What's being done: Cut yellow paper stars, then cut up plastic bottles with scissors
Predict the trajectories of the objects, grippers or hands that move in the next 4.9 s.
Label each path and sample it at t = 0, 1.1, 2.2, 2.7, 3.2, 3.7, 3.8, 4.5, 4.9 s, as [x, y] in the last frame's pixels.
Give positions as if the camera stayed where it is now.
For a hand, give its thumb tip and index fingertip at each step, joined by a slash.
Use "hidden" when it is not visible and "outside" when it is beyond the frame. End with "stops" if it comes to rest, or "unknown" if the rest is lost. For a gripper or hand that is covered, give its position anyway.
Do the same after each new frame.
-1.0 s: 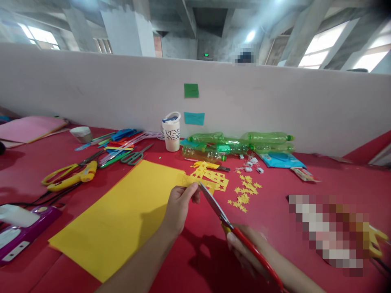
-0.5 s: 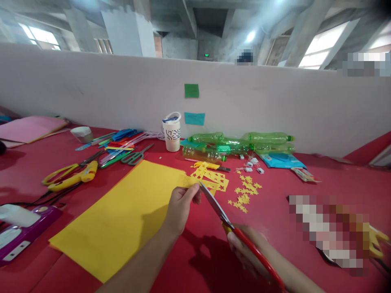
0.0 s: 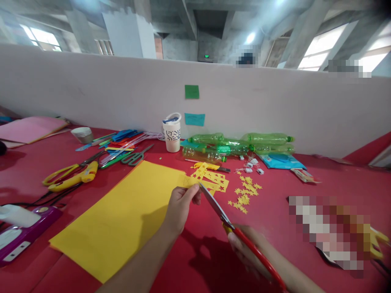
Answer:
small yellow paper strip: [191, 182] [191, 188] [195, 191] [195, 191] [193, 183] [192, 175] stops
left hand: [198, 185]/[201, 199] [200, 187]/[203, 198] [206, 191]/[207, 208] [206, 191]/[207, 207] [197, 186]/[202, 195] [195, 184]/[197, 188] stops

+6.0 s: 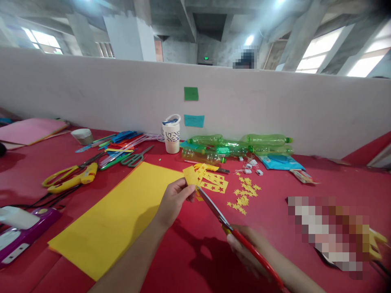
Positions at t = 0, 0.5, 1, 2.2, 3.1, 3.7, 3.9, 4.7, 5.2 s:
small yellow paper strip: [191, 177] [191, 180] [190, 180] [191, 183] [196, 177] [204, 177] [204, 179] stops

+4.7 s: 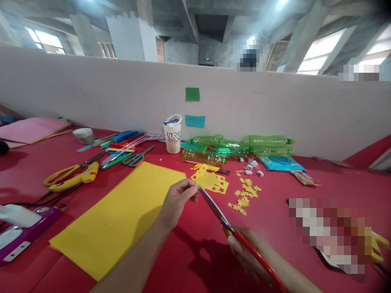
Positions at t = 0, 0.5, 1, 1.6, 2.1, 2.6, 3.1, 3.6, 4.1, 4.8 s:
small yellow paper strip: [206, 181] [206, 182] [202, 178] [201, 178] [200, 178] [198, 178] [201, 178] [205, 181] [208, 182] [204, 179]

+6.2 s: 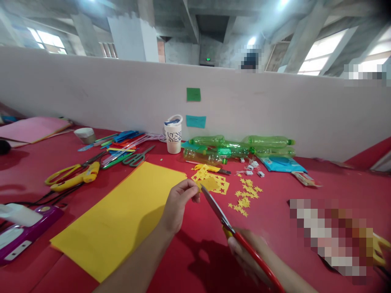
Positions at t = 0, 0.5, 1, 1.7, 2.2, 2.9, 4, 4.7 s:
small yellow paper strip: [208, 185] [208, 192] [207, 193] [205, 192] [205, 192] [209, 190] [201, 199] [201, 199]

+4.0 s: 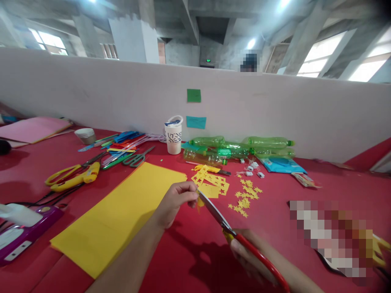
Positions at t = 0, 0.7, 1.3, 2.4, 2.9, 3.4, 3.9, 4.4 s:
red-handled scissors: [233, 233] [231, 232] [241, 211] [253, 201] [243, 205] [234, 216] [232, 224] [233, 227]
small yellow paper strip: [201, 199] [201, 200] [207, 204] [217, 218] [223, 218] [202, 190] [198, 191] [198, 193]
left hand: [198, 194]/[193, 200] [200, 192]/[196, 201] [206, 196]/[205, 203] [219, 215]/[218, 205] [224, 217]/[222, 212] [205, 192]/[207, 196] stops
right hand: [230, 238]/[240, 254] [227, 239]/[237, 254] [229, 222]/[238, 233] [245, 205]/[251, 211] [235, 220]/[245, 230] [230, 236]/[238, 239] [229, 239]/[241, 250] [226, 239]/[239, 251]

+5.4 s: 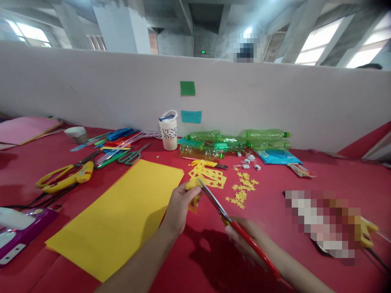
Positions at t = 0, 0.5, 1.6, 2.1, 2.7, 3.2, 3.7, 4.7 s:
red-handled scissors: [229, 219] [229, 219] [228, 222] [228, 223] [230, 221] [230, 222] [235, 208] [228, 224]
small yellow paper strip: [193, 189] [193, 188] [201, 194] [201, 194] [190, 190] [189, 185] [190, 182] [187, 179]
left hand: [200, 188]/[201, 191] [201, 187]/[201, 190] [200, 189]/[200, 199] [200, 189]/[202, 197] [195, 183]/[197, 186] [192, 182]/[191, 189] [186, 177]/[188, 184] [194, 183]/[195, 192]
right hand: [224, 227]/[237, 242] [224, 227]/[237, 242] [225, 230]/[232, 246] [226, 229]/[235, 249] [224, 228]/[235, 244] [224, 231]/[236, 245] [232, 211]/[233, 231] [224, 231]/[231, 247]

